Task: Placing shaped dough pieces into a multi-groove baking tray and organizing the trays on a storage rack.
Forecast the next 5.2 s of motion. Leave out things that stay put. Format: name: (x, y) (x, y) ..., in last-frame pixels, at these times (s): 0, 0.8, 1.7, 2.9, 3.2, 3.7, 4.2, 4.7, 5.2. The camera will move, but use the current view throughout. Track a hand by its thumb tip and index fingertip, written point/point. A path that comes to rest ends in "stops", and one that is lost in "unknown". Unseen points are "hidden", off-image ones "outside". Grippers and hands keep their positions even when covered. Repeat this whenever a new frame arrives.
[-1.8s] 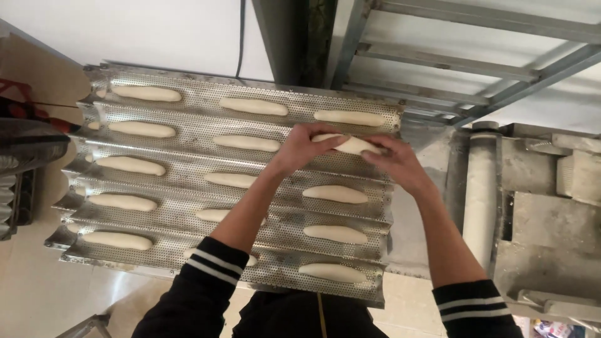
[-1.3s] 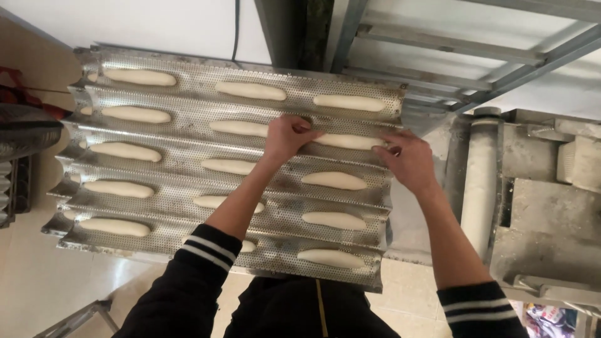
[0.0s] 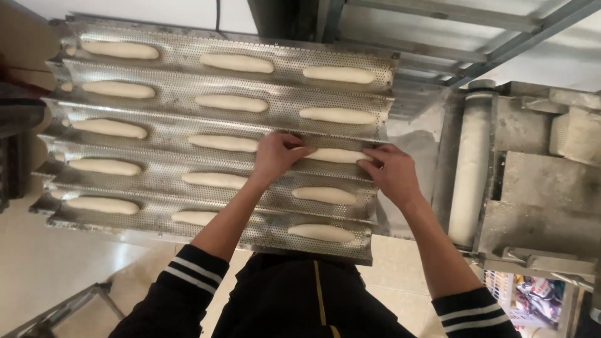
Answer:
left hand: (313, 151)/(303, 145) (331, 210)/(325, 198) (301, 202)/(288, 188) (304, 239)/(301, 226) (294, 234)/(282, 220) (56, 318)/(33, 299) outside outside outside
right hand: (361, 161)/(363, 151) (340, 209)/(337, 189) (352, 209)/(351, 197) (348, 241)/(350, 228) (357, 236)/(358, 225) (202, 214)/(199, 204) outside outside outside

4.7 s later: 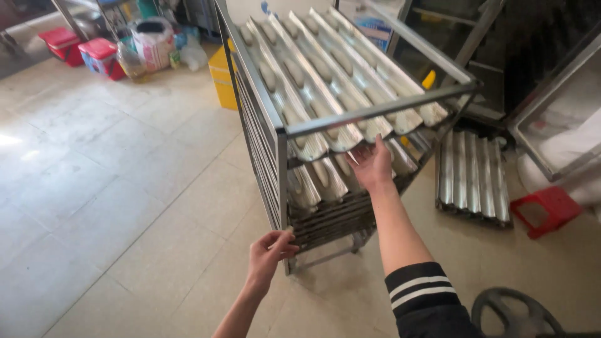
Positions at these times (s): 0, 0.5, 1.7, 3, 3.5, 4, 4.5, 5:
perforated metal baguette tray: (329, 80) (411, 218) outside outside stops
left hand: (286, 230)/(293, 235) (295, 205)/(305, 192) outside outside outside outside outside outside
right hand: (378, 137)/(364, 140) outside unknown

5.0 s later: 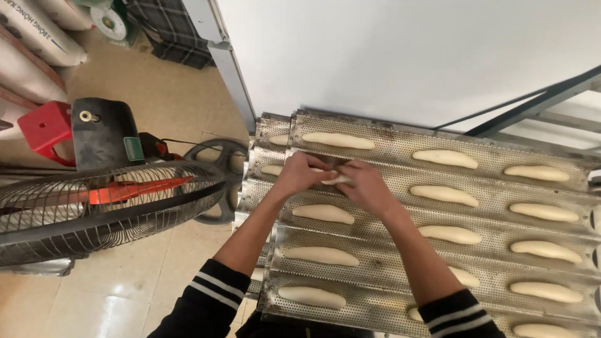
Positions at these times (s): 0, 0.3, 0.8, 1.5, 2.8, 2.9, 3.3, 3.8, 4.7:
shaped dough piece: (333, 177) (333, 165) (334, 175) stops
shaped dough piece: (323, 213) (323, 213) (323, 213) (299, 209) (331, 212) (330, 212) (331, 215) (333, 215) (325, 224)
left hand: (339, 177)/(330, 171) (337, 172)/(336, 157) (318, 178)/(316, 168) (305, 195)/(305, 188) (324, 202)/(320, 186) (327, 209)/(321, 189) (313, 210)/(313, 201) (305, 215)/(305, 209) (326, 268)/(325, 252)
right hand: (335, 187)/(332, 174) (341, 178)/(340, 163) (359, 183)/(356, 173) (301, 221)/(296, 211) (343, 219)/(339, 201) (341, 218)/(338, 202) (346, 219)/(345, 208) (362, 222)/(359, 211) (330, 269)/(329, 250)

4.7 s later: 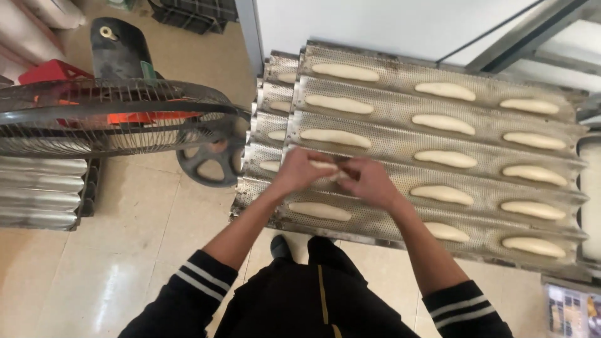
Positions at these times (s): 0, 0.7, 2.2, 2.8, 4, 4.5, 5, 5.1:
left hand: (335, 171)/(334, 162) (309, 175)/(305, 171) (303, 211)/(296, 202) (405, 93)/(405, 106) (440, 82)/(432, 80) (430, 73)/(419, 81) (463, 118)/(454, 114) (473, 113)/(463, 107)
right hand: (337, 181)/(336, 168) (354, 186)/(355, 175) (350, 221)/(353, 210) (435, 100)/(434, 91) (466, 97)/(462, 87) (446, 116)/(438, 109) (455, 132)/(450, 120) (454, 130)/(451, 119)

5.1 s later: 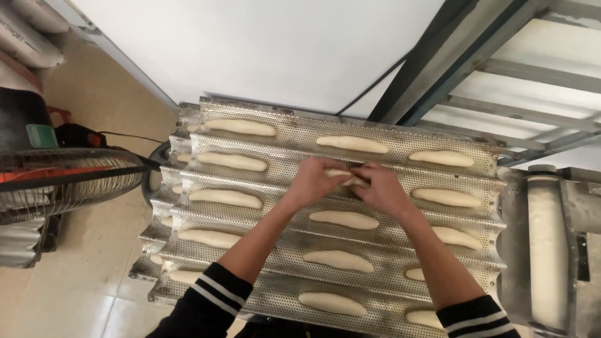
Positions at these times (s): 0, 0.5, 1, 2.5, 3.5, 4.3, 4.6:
shaped dough piece: (333, 303) (333, 303) (333, 303) (333, 303) (333, 303) (333, 303) (307, 298)
left hand: (350, 177)/(348, 167) (329, 175)/(328, 169) (306, 184)/(300, 183) (321, 207)/(311, 203) (339, 274)/(341, 257) (308, 259)/(302, 248) (307, 296)/(308, 293)
right hand: (349, 187)/(350, 173) (361, 187)/(361, 175) (353, 210)/(352, 198) (367, 229)/(368, 219) (348, 275)/(350, 251) (357, 277)/(357, 261) (304, 313)/(305, 296)

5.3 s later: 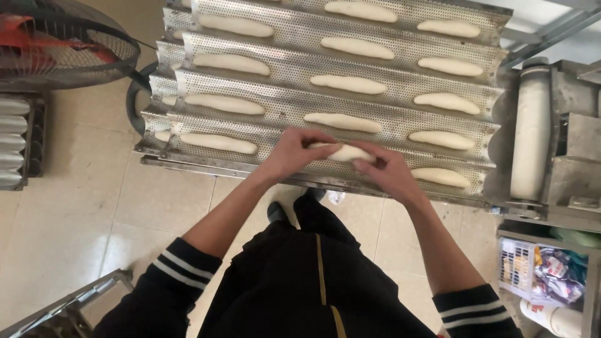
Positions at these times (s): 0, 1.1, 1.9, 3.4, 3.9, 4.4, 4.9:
shaped dough piece: (343, 152) (365, 136) stops
shaped dough piece: (449, 28) (449, 28) (465, 19) (460, 33) stops
shaped dough piece: (450, 66) (450, 66) (450, 66) (472, 62) (464, 68) stops
left hand: (338, 149)/(338, 141) (412, 35)/(402, 29) (494, 8)/(480, 3) (495, 50)/(476, 50) (451, 56)/(441, 53) (445, 52)/(432, 72) (478, 89)/(462, 91)
right hand: (352, 164)/(350, 144) (451, 52)/(447, 47) (475, 29)/(472, 21) (472, 74)/(468, 62) (482, 70)/(480, 64) (451, 100)/(437, 90) (467, 112)/(460, 96)

